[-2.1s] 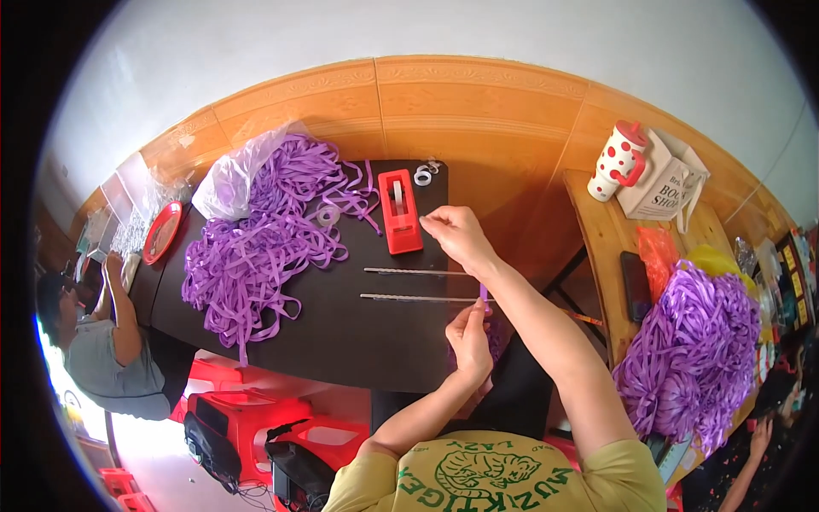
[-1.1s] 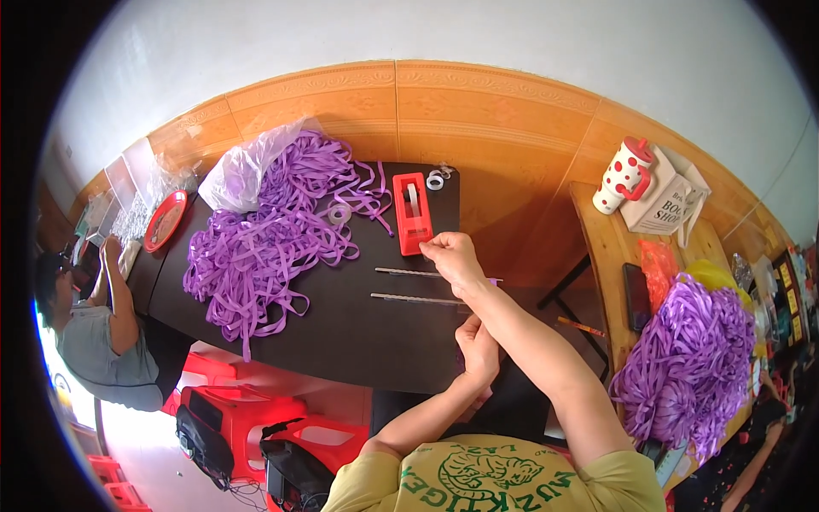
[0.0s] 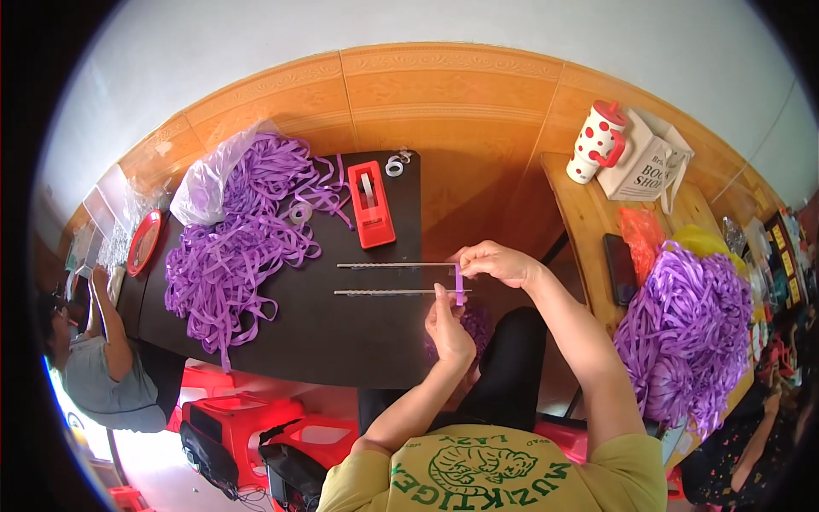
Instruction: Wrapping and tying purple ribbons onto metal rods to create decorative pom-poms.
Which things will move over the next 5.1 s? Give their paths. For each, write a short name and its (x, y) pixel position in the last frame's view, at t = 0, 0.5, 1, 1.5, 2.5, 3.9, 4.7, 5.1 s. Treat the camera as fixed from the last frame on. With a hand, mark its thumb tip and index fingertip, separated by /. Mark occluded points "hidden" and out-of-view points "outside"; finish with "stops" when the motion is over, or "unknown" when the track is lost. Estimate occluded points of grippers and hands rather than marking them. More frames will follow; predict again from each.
left hand: (436, 288)/(457, 295) (436, 278)/(450, 298) (449, 277)/(452, 284) (450, 278)/(454, 289) (456, 286)/(456, 289) (464, 286)/(465, 282) stops
right hand: (464, 273)/(467, 278) (466, 277)/(468, 283) (463, 274)/(469, 281) (461, 259)/(471, 282) (450, 282)/(450, 279) (450, 252)/(442, 248) (457, 277)/(447, 281) (459, 282)/(455, 283)

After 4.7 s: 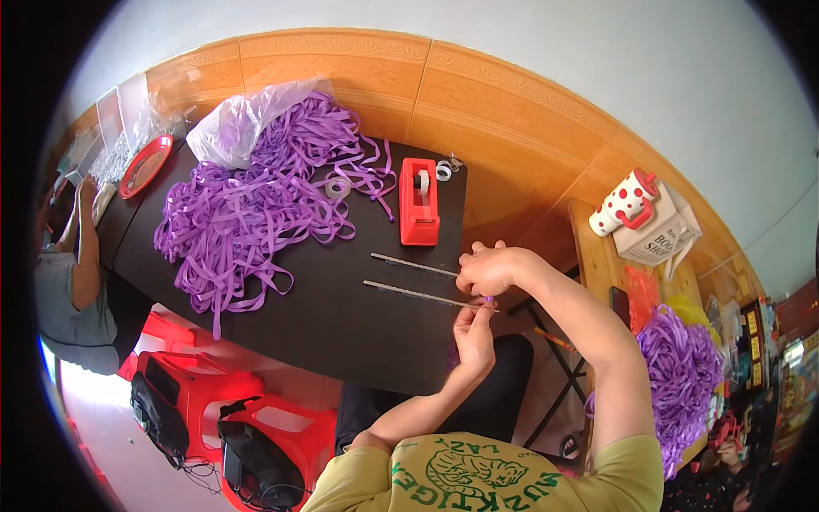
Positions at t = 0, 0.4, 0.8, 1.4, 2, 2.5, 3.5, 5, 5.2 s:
left hand: (489, 302)/(491, 300) (488, 302)/(491, 301) (486, 303)/(489, 302) (484, 304)/(486, 304) (478, 304)/(480, 306) (480, 309)/(483, 316) (416, 432)/(420, 429) (412, 395)/(408, 390) (407, 398)/(403, 389)
right hand: (484, 294)/(471, 296) (483, 299)/(477, 299) (489, 295)/(484, 295) (495, 300)/(495, 300) (495, 298)/(498, 292) (469, 297)/(460, 296) (499, 351)/(497, 345) (508, 401)/(496, 406) (466, 410)/(458, 418)

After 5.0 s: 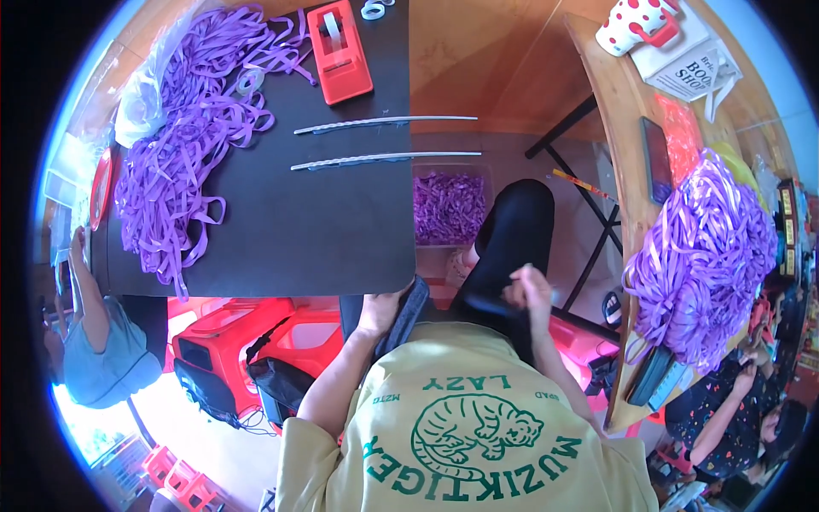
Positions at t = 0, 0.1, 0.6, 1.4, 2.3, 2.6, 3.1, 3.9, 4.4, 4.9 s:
purple ribbon: hidden hidden hidden hidden hidden hidden hidden hidden (211, 126) (172, 115)
left hand: (410, 281)/(405, 275) (406, 284)/(401, 274) (407, 264)/(405, 256) (472, 334)/(467, 308) (417, 299)/(428, 290) (390, 321)/(397, 309) (403, 405)/(432, 388) (258, 213)/(260, 210) (181, 118)/(191, 122) (129, 71)/(145, 83)
right hand: (527, 270)/(513, 278) (477, 288)/(470, 299) (446, 343)/(441, 340) (577, 272)/(558, 296) (409, 330)/(394, 303) (412, 332)/(397, 326) (426, 342)/(414, 330) (476, 263)/(471, 261) (477, 247)/(472, 242) (462, 218)/(451, 215)

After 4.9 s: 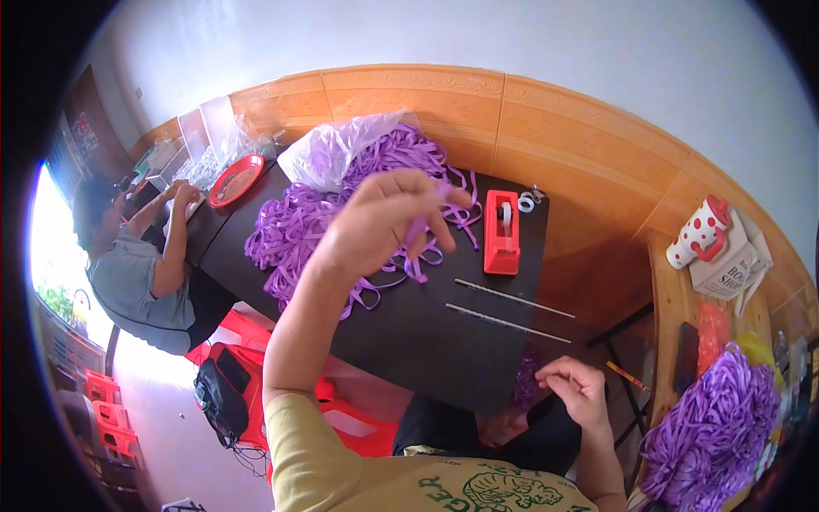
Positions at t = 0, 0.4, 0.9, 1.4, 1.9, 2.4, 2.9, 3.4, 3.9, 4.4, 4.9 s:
purple ribbon: (420, 230) (532, 357) (480, 334) (480, 334) (480, 334) (513, 353) (568, 385) (571, 385) (560, 365) (544, 357) (535, 362)
left hand: (436, 192)/(442, 211) (522, 353)/(522, 355) (459, 432)/(476, 415) (468, 475)/(482, 480) (426, 362)/(425, 343) (510, 413)/(512, 405) (555, 392)/(565, 388) (557, 393)/(565, 386) (553, 360)/(563, 363) (547, 328)/(562, 334) (537, 324)/(543, 294)
right hand: (550, 379)/(545, 375) (515, 376)/(513, 346) (524, 434)/(521, 427) (489, 468)/(479, 447) (488, 447)/(491, 429) (515, 422)/(512, 388) (596, 393)/(616, 357) (581, 383)/(582, 373) (565, 366)/(568, 364) (544, 379)/(546, 380) (532, 416)/(530, 414)

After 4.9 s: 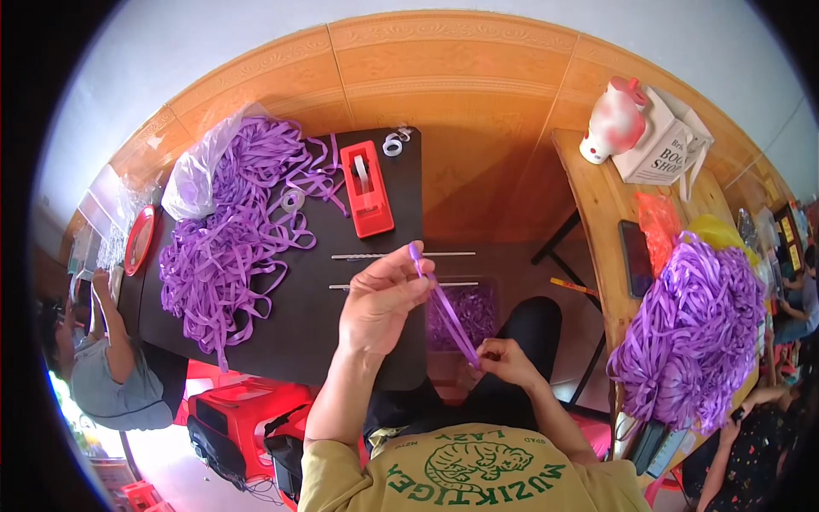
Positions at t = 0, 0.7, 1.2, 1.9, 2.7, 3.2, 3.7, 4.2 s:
purple ribbon: (450, 314) (450, 317) (455, 311) (478, 328) (473, 343) (473, 352) (476, 351) (488, 343)
left hand: (417, 282)/(415, 246) (441, 289)/(423, 242) (424, 285)/(428, 259) (467, 342)/(481, 327) (467, 346)/(474, 343) (468, 345)/(470, 345) (469, 347)/(474, 349) (476, 348)/(482, 353)
right hand: (481, 364)/(477, 362) (480, 378)/(476, 371) (482, 360)/(484, 358) (499, 339)/(503, 305) (485, 346)/(481, 336) (483, 346)/(486, 335) (487, 348)/(491, 337) (495, 344)/(494, 335)

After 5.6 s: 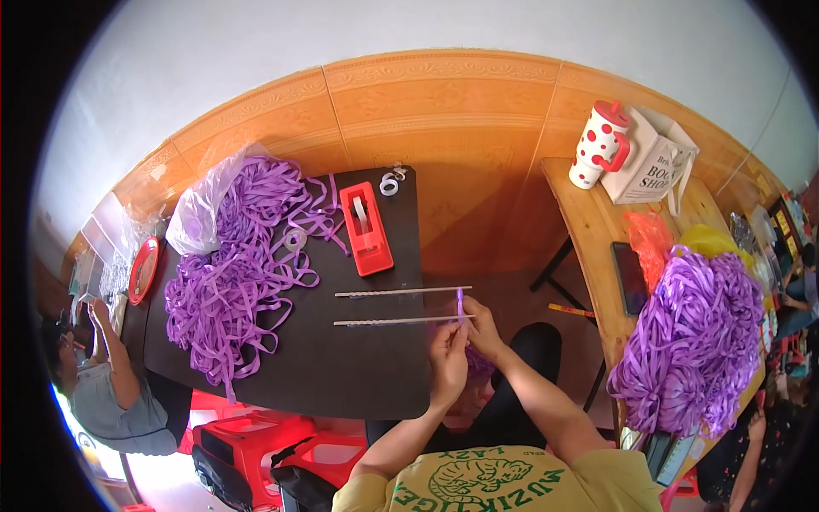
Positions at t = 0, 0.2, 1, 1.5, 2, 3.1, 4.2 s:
purple ribbon: (461, 307) (459, 313) (457, 340) (465, 343) (459, 321) (456, 282) (455, 300)
left hand: (464, 329)/(467, 325) (461, 335)/(464, 333) (462, 343)/(462, 343) (468, 346)/(470, 338) (466, 350)/(472, 350) (466, 351)/(474, 348) (456, 290)/(460, 285)
right hand: (459, 318)/(455, 308) (462, 349)/(458, 347) (459, 396)/(462, 399) (464, 424)/(459, 422) (505, 344)/(506, 334) (462, 256)/(457, 255) (483, 318)/(485, 310)

